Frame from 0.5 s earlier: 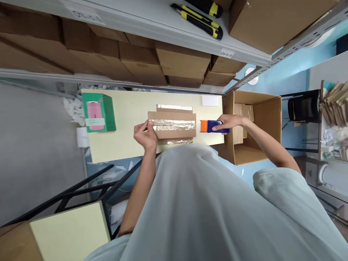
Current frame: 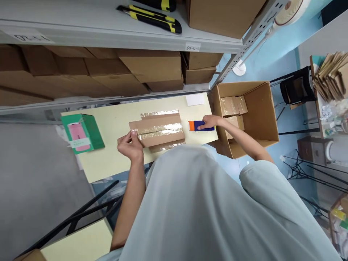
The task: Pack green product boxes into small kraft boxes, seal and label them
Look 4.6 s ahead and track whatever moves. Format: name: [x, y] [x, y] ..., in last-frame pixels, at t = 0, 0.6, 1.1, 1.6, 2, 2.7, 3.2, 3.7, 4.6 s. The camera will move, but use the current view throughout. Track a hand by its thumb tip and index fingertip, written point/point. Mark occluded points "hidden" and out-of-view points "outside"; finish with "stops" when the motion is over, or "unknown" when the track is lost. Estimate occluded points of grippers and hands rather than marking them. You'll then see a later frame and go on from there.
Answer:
small kraft cardboard box: [158, 131] [155, 133] [147, 136] [147, 136] [147, 136] [148, 134] [148, 132] [150, 134] [145, 132]
orange and blue tape dispenser: [201, 126] [198, 127] [164, 97] outside outside outside stops
left hand: [134, 133]/[132, 131] [127, 135]/[128, 135] [132, 117]/[125, 104] [90, 40]/outside [111, 76]/[92, 51] [131, 143]/[114, 139] [151, 131]/[121, 135] [126, 140]/[127, 138] [127, 135]/[117, 131]
right hand: [197, 132]/[207, 129] [197, 130]/[202, 129] [169, 108]/[164, 98] outside outside [169, 135]/[167, 122] [155, 127]/[169, 116] [168, 122]/[171, 114] [166, 126]/[172, 121]

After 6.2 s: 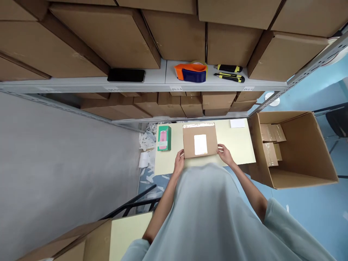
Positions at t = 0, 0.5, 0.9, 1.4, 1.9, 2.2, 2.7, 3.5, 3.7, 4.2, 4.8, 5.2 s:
small kraft cardboard box: [200, 141] [199, 141] [200, 143] [198, 138] [198, 139] [198, 137] [195, 138] [202, 137] [199, 141] [156, 191] outside outside
left hand: [183, 152]/[184, 148] [178, 136]/[181, 135] [178, 147]/[181, 146] [187, 147]/[181, 142] [176, 149]/[174, 146] [170, 146]/[167, 144] [170, 145]/[156, 141] [180, 146]/[178, 138] [175, 153]/[174, 144] [140, 227]/[136, 220] outside outside
right hand: [216, 148]/[217, 145] [218, 131]/[214, 135] [222, 140]/[217, 140] [209, 144]/[215, 136] [222, 141]/[223, 144] [223, 136]/[226, 132] [192, 135]/[193, 130] [220, 137]/[224, 133] [218, 138]/[220, 133] [171, 171]/[171, 164] outside/[103, 256] outside

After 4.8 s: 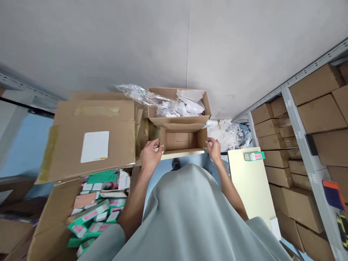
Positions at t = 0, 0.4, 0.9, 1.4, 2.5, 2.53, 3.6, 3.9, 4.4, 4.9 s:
small kraft cardboard box: [183, 138] [171, 133] [169, 134] [169, 134] [169, 134] [169, 134] [169, 134] [169, 134] [173, 137] [210, 151]
long crumpled clear plastic wrap: [142, 96] [142, 96] [153, 96] [199, 86] [174, 135] [174, 136] [175, 138] [174, 139] [174, 139] [207, 153]
left hand: [162, 145]/[160, 140] [153, 139]/[148, 131] [143, 119]/[138, 107] [169, 122]/[148, 98] [169, 137]/[170, 131] [170, 137]/[171, 132] [164, 145]/[172, 139] [169, 142]/[172, 139] [151, 142]/[150, 143] [187, 145]/[184, 147]
right hand: [206, 142]/[206, 139] [196, 130]/[197, 127] [157, 101]/[158, 94] [183, 96]/[185, 96] [174, 140]/[176, 139] [175, 139]/[176, 140] [184, 138]/[180, 137] [180, 141]/[179, 138] [198, 139]/[198, 139] [226, 168]/[224, 169]

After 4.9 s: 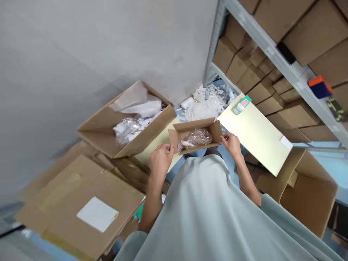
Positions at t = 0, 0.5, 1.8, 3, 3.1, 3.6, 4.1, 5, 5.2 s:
small kraft cardboard box: [196, 136] [254, 128] [262, 127] [262, 127] [265, 128] [264, 129] [245, 123] [160, 145] [157, 145]
green product box with pink picture: [242, 105] [242, 105] [247, 103] [265, 130] [263, 131] [262, 130] [245, 125] [161, 147] [157, 148]
long crumpled clear plastic wrap: [196, 138] [254, 130] [273, 127] [273, 127] [273, 127] [272, 127] [252, 118] [151, 141] [145, 142]
left hand: [172, 147]/[172, 150] [235, 123]/[232, 125] [248, 110]/[244, 105] [254, 126]/[260, 123] [257, 123]/[262, 120] [253, 121]/[251, 122] [232, 120]/[230, 122] [143, 163]/[147, 165] [136, 162]/[137, 161]
right hand: [222, 137]/[221, 138] [265, 140]/[263, 142] [285, 140]/[281, 142] [271, 137]/[271, 132] [275, 137]/[276, 133] [276, 141]/[273, 143] [263, 130]/[260, 132] [181, 129]/[182, 131] [173, 127]/[176, 130]

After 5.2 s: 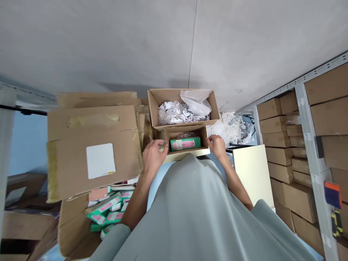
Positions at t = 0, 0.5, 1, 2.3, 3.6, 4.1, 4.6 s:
small crumpled clear plastic wrap: [170, 112] [172, 109] [172, 107] [181, 140] stops
white foam wrapping sheet: [196, 102] [196, 102] [196, 102] [196, 102] [190, 138] [187, 141] [188, 144]
left hand: [166, 144]/[165, 143] [167, 117]/[171, 111] [161, 105]/[165, 101] [173, 118]/[172, 111] [184, 144]/[185, 136] [185, 145]/[188, 141] [184, 150]/[182, 150]
right hand: [208, 138]/[207, 141] [196, 123]/[195, 125] [197, 126]/[196, 127] [193, 122]/[191, 118] [195, 145]/[192, 145] [190, 145]/[184, 136] [194, 142]/[190, 140]

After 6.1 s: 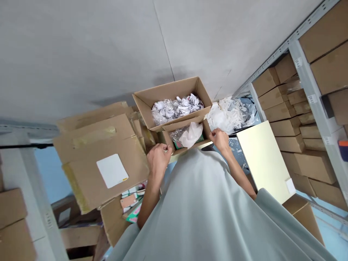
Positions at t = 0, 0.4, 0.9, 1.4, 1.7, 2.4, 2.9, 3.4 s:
small kraft cardboard box: [186, 137] [227, 143] [266, 162] [278, 165] [276, 165] [276, 166] [275, 164] [273, 165]
green product box with pink picture: [186, 142] [225, 144] [267, 166] [280, 169] [280, 170] [279, 173] hidden hidden
small crumpled clear plastic wrap: [177, 136] [229, 135] [279, 161] [294, 165] hidden hidden hidden hidden
white foam wrapping sheet: [191, 135] [236, 143] [278, 168] [291, 171] [283, 164] [295, 171] [295, 171] hidden
left hand: [169, 146]/[169, 150] [210, 138]/[208, 140] [258, 150]/[255, 150] [273, 153]/[269, 152] [272, 156]/[270, 155] [270, 163]/[269, 158] [269, 158]/[280, 148] [272, 156]/[269, 157]
right hand: [212, 134]/[212, 135] [246, 156]/[244, 158] [276, 181]/[273, 180] [287, 180]/[287, 178] [275, 165]/[275, 161] [287, 182]/[286, 180] [277, 177]/[287, 175] [279, 178]/[276, 176]

